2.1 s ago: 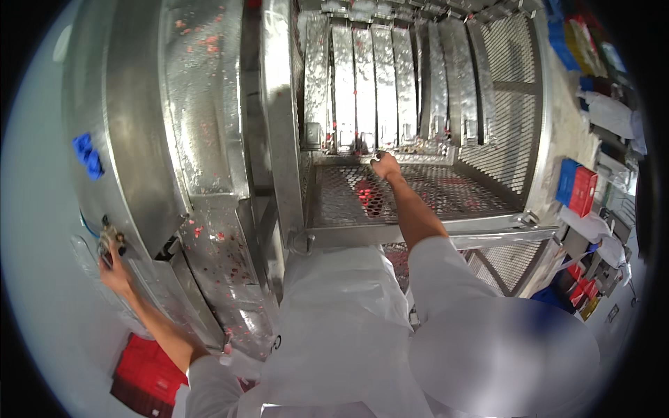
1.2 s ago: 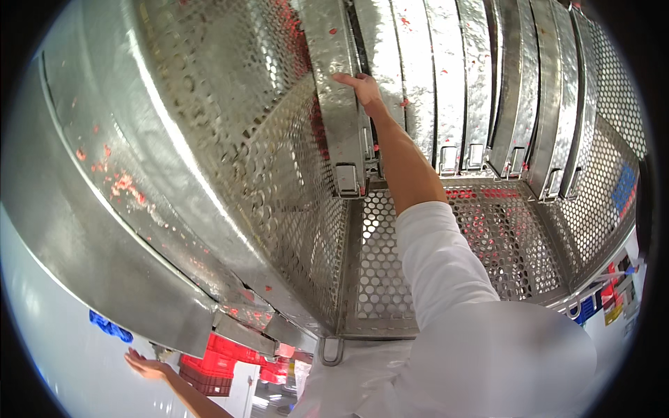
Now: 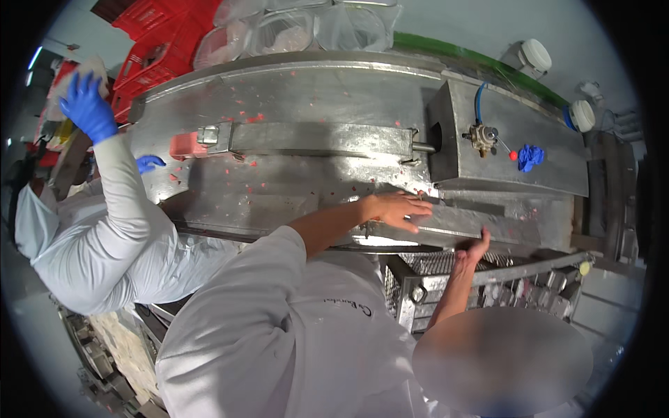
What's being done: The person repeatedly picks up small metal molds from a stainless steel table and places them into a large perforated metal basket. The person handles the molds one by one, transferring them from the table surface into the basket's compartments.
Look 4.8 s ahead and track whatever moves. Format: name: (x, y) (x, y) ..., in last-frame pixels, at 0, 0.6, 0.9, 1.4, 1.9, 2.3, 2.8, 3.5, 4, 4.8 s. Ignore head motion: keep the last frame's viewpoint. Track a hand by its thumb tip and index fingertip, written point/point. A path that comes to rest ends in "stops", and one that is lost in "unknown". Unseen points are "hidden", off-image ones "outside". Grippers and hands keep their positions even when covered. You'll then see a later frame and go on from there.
long steel mold: (314, 139) (314, 139) (314, 139) (307, 139) (234, 151) (254, 355) outside (194, 405) (182, 392) hidden
long steel mold: (460, 228) (414, 203) (387, 136) stops
left hand: (414, 230)/(428, 213) (348, 195)/(335, 194) (252, 159)/(244, 131) (216, 158)/(222, 126) (183, 199)/(179, 152) (260, 391)/(224, 381) outside (217, 409)/(223, 412) (303, 371)/(309, 370) (336, 352)/(348, 348)
right hand: (483, 229)/(475, 221) (398, 245)/(400, 205) (370, 196)/(374, 174) (341, 158)/(341, 134) (317, 158)/(304, 117) (291, 294)/(256, 287) outside (247, 342)/(231, 342) (258, 337)/(270, 332) (253, 327)/(262, 321)

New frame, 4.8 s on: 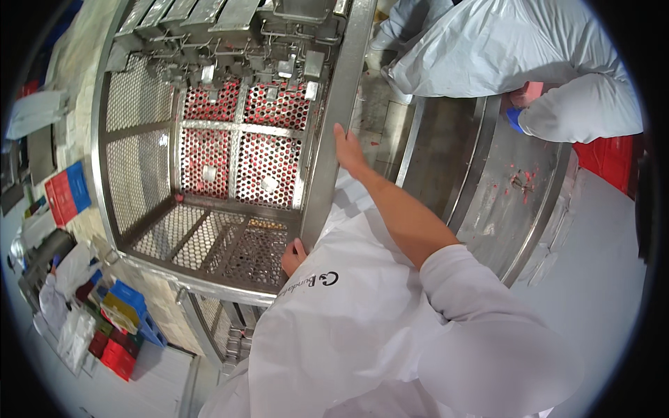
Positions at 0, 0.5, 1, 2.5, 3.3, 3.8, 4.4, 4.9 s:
long steel mold: (515, 352) (515, 352) (515, 352) (509, 271) (494, 256) stops
long steel mold: hidden hidden hidden hidden (339, 324) (336, 261) (339, 356) (411, 410)
valve lever with red knob: (456, 360) (456, 360) (456, 360) (456, 360) (469, 348) (482, 349) (466, 354) (453, 358)
left hand: (298, 239)/(297, 245) (301, 240)/(293, 246) (441, 225)/(447, 216) (539, 205)/(545, 198) (469, 340)/(482, 335) (479, 350)/(489, 345) (453, 358)/(461, 355) (432, 400)/(415, 403)
right hand: (336, 125)/(335, 132) (327, 111)/(322, 125) (449, 267)/(448, 262) (477, 304)/(469, 309) (328, 304)/(321, 301) (349, 241)/(348, 239) (339, 374)/(332, 368) (443, 415)/outside

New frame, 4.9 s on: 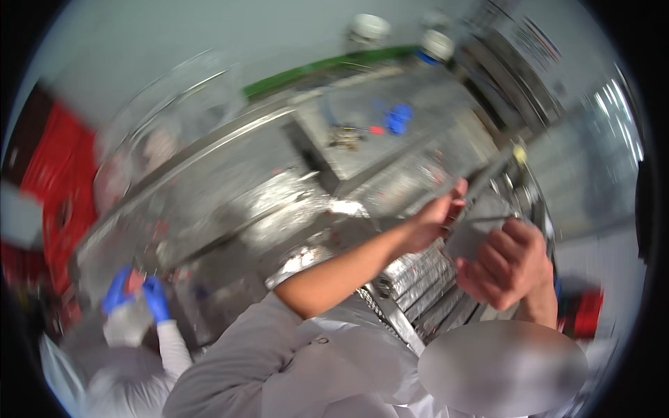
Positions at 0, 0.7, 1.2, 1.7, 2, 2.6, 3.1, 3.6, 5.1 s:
long steel mold: (230, 225) (230, 225) (224, 230) (198, 267) (267, 371) outside outside outside hidden
long steel mold: (481, 240) (347, 219) (319, 239) (319, 239) (319, 239) hidden hidden hidden (246, 247)
left hand: (451, 180)/(468, 211) (248, 255)/(250, 267) (190, 266)/(182, 236) (194, 302)/(173, 274) (292, 390)/(260, 390) outside outside outside (188, 233)/(182, 241)
right hand: (466, 251)/(486, 262) (286, 282)/(298, 270) (274, 282)/(272, 277) (253, 230)/(218, 206) (253, 313)/(225, 321) outside outside (259, 410)/(243, 417) (344, 217)/(353, 223)

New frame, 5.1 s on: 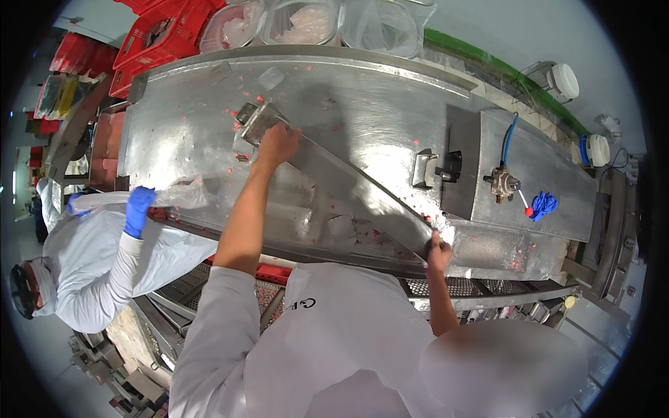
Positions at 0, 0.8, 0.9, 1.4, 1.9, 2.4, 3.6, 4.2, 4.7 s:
long steel mold: (340, 183) (332, 151) (339, 148) (339, 148) (339, 148) (339, 148) (339, 148) (339, 148) (302, 139)
long steel mold: hidden hidden hidden (435, 368) (435, 368) (432, 360) (433, 224) (396, 232) (383, 234)
valve lever with red knob: (525, 204) (525, 201) (515, 203) (496, 168) (488, 130) hidden (525, 203) stops
left hand: (296, 131)/(284, 133) (281, 148)/(248, 124) (304, 143)/(277, 115) (499, 173)/(489, 143) (490, 121)/(477, 97) (531, 147)/(530, 123) (448, 239)/(452, 236) (246, 151)/(230, 145) (207, 107)/(205, 118)
right hand: (438, 233)/(438, 242) (497, 167)/(511, 165) (509, 185)/(514, 192) (435, 315)/(441, 314) (374, 352)/(375, 359) (371, 336)/(369, 337) (406, 275)/(414, 273) (301, 246)/(310, 242) (350, 167)/(355, 130)

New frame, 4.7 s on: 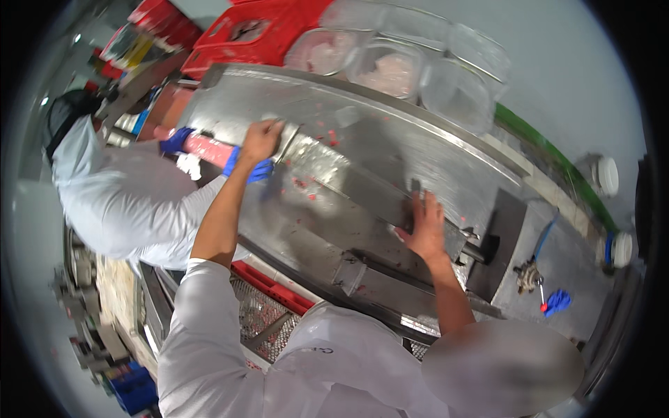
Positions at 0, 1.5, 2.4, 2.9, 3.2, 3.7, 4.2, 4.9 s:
long steel mold: hidden (147, 381) (158, 355) (150, 363) (145, 364) hidden hidden hidden
long steel mold: (366, 188) (156, 344) (148, 321) (148, 321) (148, 321) hidden hidden hidden
long steel mold: (408, 298) (408, 298) (408, 298) (408, 298) (408, 298) (408, 298) (416, 295) (385, 205)
left hand: (287, 125)/(281, 134) (174, 365)/(174, 363) (178, 378)/(187, 378) (181, 379)/(176, 385) (250, 383)/(246, 383) (207, 324)/(204, 319) (350, 228)/(344, 241) (331, 178)/(308, 155)
right hand: (401, 228)/(416, 197) (164, 315)/(156, 295) (162, 313)/(155, 293) (165, 314)/(156, 296) (163, 321)/(156, 299) (229, 324)/(230, 310) (491, 337)/(493, 344) (481, 247)/(485, 250)

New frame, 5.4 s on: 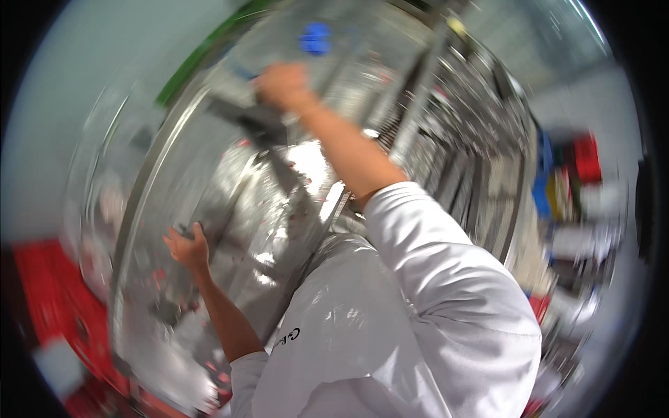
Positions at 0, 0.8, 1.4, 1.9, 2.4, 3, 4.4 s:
long steel mold: (214, 219) (214, 219) (214, 219) (214, 219) (214, 219) (214, 219) (377, 358)
long steel mold: hidden (442, 199) (470, 184) (508, 146) (300, 167) (323, 179) hidden
valve lever with red knob: (280, 84) (203, 85) (248, 72) (289, 65) (289, 65) (289, 65) hidden
left hand: (194, 223)/(167, 227) (218, 77)/(197, 82) (272, 52)/(258, 46) (449, 89)/(456, 89) (245, 174)/(263, 180) (190, 308)/(182, 317) (448, 388)/(445, 388)
right hand: (265, 101)/(272, 92) (422, 235)/(422, 233) (492, 176)/(490, 186) (562, 147)/(570, 158) (277, 257)/(277, 237) (297, 280)/(298, 271) (350, 371)/(342, 390)

